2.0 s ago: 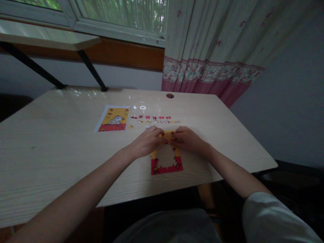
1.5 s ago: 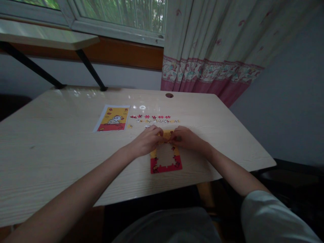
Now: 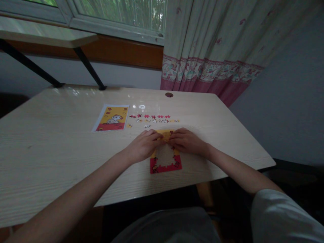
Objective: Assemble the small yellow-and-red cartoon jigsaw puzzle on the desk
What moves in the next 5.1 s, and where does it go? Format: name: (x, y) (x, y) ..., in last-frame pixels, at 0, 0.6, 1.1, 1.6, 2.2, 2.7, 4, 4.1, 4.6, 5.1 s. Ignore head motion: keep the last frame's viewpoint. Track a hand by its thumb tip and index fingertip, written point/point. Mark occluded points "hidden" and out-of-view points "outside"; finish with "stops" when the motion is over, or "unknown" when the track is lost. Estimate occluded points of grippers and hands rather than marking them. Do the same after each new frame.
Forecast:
left hand: (157, 146)/(165, 144) (157, 145)/(165, 143) (157, 146)/(167, 143) (157, 147)/(164, 145) (152, 144)/(155, 143) (152, 145)/(157, 144) (150, 144)/(157, 145) (151, 144)/(158, 145) (151, 144)/(159, 146) (151, 144)/(161, 143)
right hand: (172, 145)/(168, 145) (172, 144)/(169, 142) (174, 142)/(170, 141) (173, 144)/(170, 142) (175, 143)/(170, 140) (174, 143)/(169, 142) (165, 142)/(168, 142) (165, 143)/(168, 142) (166, 146)/(164, 144) (175, 143)/(172, 142)

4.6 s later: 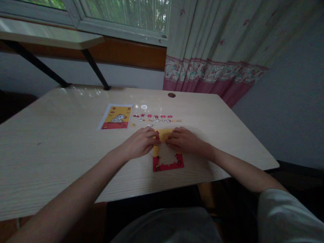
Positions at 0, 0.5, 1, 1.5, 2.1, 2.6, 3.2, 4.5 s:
left hand: (154, 143)/(161, 145) (153, 143)/(163, 142) (153, 141)/(161, 138) (155, 146)/(159, 137) (155, 147)/(157, 143) (156, 153)/(156, 145) (145, 138)/(144, 139) (149, 147)/(154, 146)
right hand: (168, 145)/(167, 144) (177, 143)/(174, 142) (179, 140)/(175, 139) (177, 147)/(172, 143) (178, 149)/(172, 137) (178, 153)/(172, 137) (181, 137)/(177, 130) (176, 127)/(176, 125)

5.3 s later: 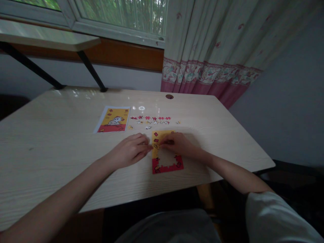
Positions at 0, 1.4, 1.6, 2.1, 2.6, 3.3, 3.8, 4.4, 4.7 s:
left hand: (148, 150)/(151, 151) (147, 147)/(155, 143) (123, 127)/(127, 123) (100, 122)/(103, 119) (102, 122)/(108, 122) (100, 122)/(107, 123) (97, 123)/(103, 124) (98, 124)/(103, 124) (100, 122)/(104, 120)
right hand: (161, 146)/(159, 145) (167, 146)/(165, 145) (178, 133)/(176, 133) (183, 128)/(181, 127) stops

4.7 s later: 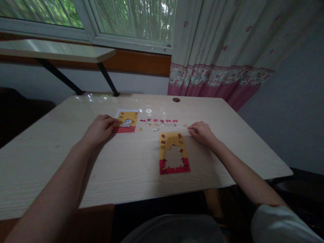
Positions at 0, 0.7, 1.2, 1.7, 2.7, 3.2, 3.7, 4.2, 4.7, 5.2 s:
white cartoon puzzle piece with red marking: (175, 125) (175, 125) (175, 125) (175, 125) (175, 125) (175, 125) (175, 125) (175, 125) (175, 125) (172, 132)
left hand: (113, 124)/(117, 122) (136, 132)/(141, 131) (151, 131)/(153, 131) (151, 124)/(150, 124) (155, 130)/(155, 128) (153, 132)/(153, 132) (153, 131)/(152, 131) (158, 133)/(159, 134) (166, 139)/(166, 140) (167, 134)/(168, 136)
right hand: (190, 131)/(188, 130) (189, 130)/(186, 125) (189, 131)/(185, 125) (189, 131)/(185, 126) (188, 131)/(185, 126) (188, 131)/(184, 126) (188, 132)/(185, 127) (181, 128)/(178, 125) (175, 126)/(175, 125) (173, 133)/(171, 132)

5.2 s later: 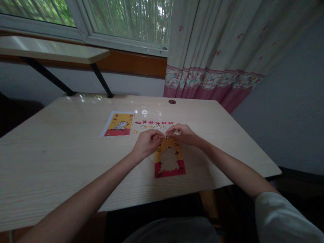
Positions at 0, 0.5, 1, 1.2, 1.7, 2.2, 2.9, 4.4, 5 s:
white cartoon puzzle piece with red marking: (167, 134) (171, 136) (173, 138) (171, 147) (169, 150) (168, 150) (167, 151) (169, 146) (169, 146)
left hand: (162, 137)/(163, 138) (168, 139)/(169, 141) (168, 141)/(169, 143) (159, 148)/(162, 138) (159, 149)/(160, 141) (159, 150)/(160, 141) (159, 149)/(160, 142) (161, 157)/(166, 148) (161, 157)/(167, 148)
right hand: (168, 135)/(166, 135) (173, 139)/(172, 134) (174, 141)/(172, 137) (173, 149)/(171, 145) (170, 153)/(169, 148) (170, 153)/(169, 151) (172, 154)/(168, 152) (178, 147)/(174, 143) (179, 150)/(177, 148)

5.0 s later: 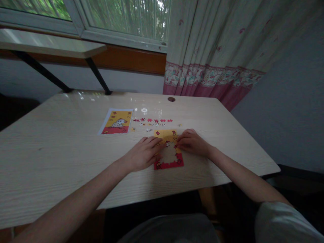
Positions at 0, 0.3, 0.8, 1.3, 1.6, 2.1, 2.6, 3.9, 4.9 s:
left hand: (159, 155)/(166, 145) (159, 154)/(165, 145) (150, 140)/(150, 134) (151, 143)/(151, 140) (151, 143)/(151, 141) (146, 138)/(146, 133) (142, 132)/(144, 131) (145, 135)/(145, 134) (143, 135)/(146, 136)
right hand: (178, 148)/(177, 146) (178, 147)/(177, 145) (180, 141)/(180, 141) (166, 123)/(165, 123) (164, 124)/(164, 124) (172, 123)/(171, 123) (182, 127)/(181, 128) (182, 133)/(181, 134) (181, 135)/(179, 136)

